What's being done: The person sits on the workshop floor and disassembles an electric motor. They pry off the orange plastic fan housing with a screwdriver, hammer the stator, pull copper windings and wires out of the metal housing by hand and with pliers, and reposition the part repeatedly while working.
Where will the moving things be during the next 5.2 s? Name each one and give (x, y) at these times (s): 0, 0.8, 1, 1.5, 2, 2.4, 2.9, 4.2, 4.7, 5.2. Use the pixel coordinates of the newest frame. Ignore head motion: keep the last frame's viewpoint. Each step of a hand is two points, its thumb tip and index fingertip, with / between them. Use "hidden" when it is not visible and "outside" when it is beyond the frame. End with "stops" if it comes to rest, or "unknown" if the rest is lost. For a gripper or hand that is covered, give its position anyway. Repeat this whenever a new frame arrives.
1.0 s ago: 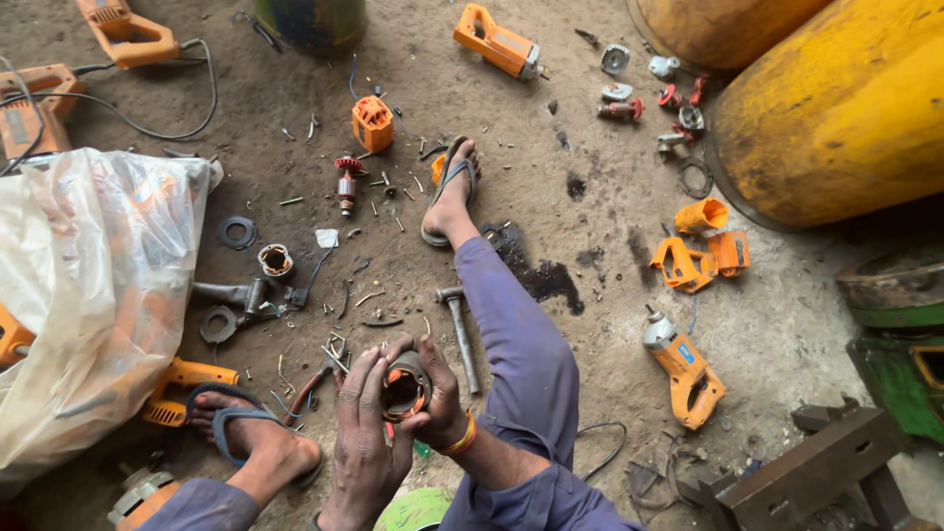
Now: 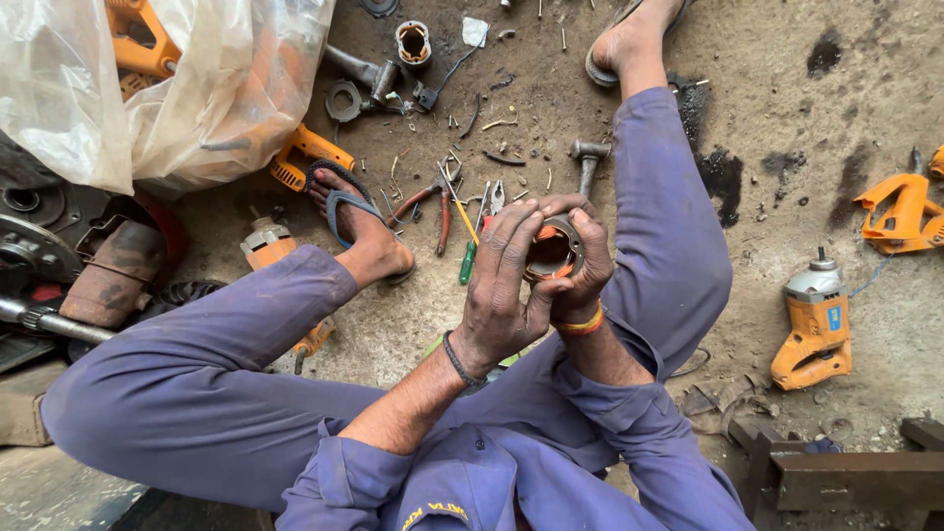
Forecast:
motor stator with copper windings: (550, 249) (591, 263) (595, 269) (589, 270) (570, 249) (557, 241) (573, 256) (640, 183) (631, 182) (610, 189)
long yellow-shaft screwdriver with green handle: (466, 220) (466, 220) (466, 220) (466, 220) (466, 220) (466, 220) (466, 220) (438, 207) (432, 212) (432, 212)
left hand: (571, 280)/(533, 216) (585, 304)/(576, 253) (585, 308)/(580, 263) (581, 310)/(568, 262) (570, 295)/(544, 240) (565, 285)/(531, 219) (576, 302)/(551, 253) (441, 239)/(433, 224) (505, 250)/(470, 229) (495, 248)/(493, 249)
right hand: (586, 223)/(555, 217) (625, 224)/(587, 240) (629, 233)/(588, 248) (629, 233)/(580, 247) (628, 188)/(558, 218) (619, 187)/(547, 209) (622, 185)/(550, 239) (702, 154)/(638, 142) (681, 164)/(645, 128) (650, 150)/(624, 148)

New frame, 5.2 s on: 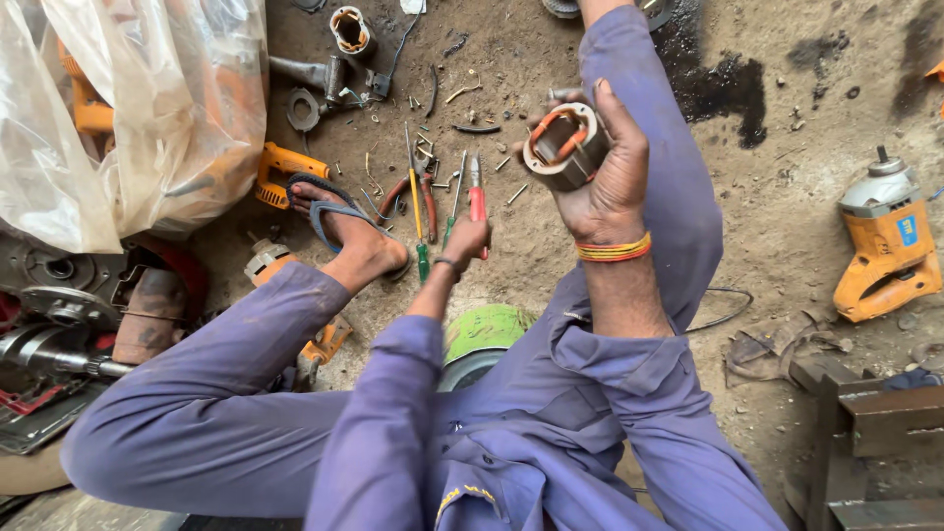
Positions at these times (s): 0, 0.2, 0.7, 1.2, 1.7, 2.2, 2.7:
motor stator with copper windings: (565, 146) (549, 140) (532, 125) (504, 131) (494, 139) (523, 144) (539, 164)
red-handled combination pliers: (476, 199) (459, 187) (407, 227) (376, 242) (395, 244) (402, 254) (409, 271)
left hand: (490, 224)/(491, 225) (462, 252)/(457, 215) (420, 314)/(457, 247) (410, 330)/(454, 269) (439, 300)/(423, 274) (433, 346)/(472, 291) (436, 366)/(490, 303)
right hand: (600, 90)/(571, 94) (586, 100)/(560, 87) (531, 140)/(544, 80) (489, 167)/(530, 73) (485, 175)/(521, 83) (551, 126)/(533, 78) (560, 141)/(545, 114)

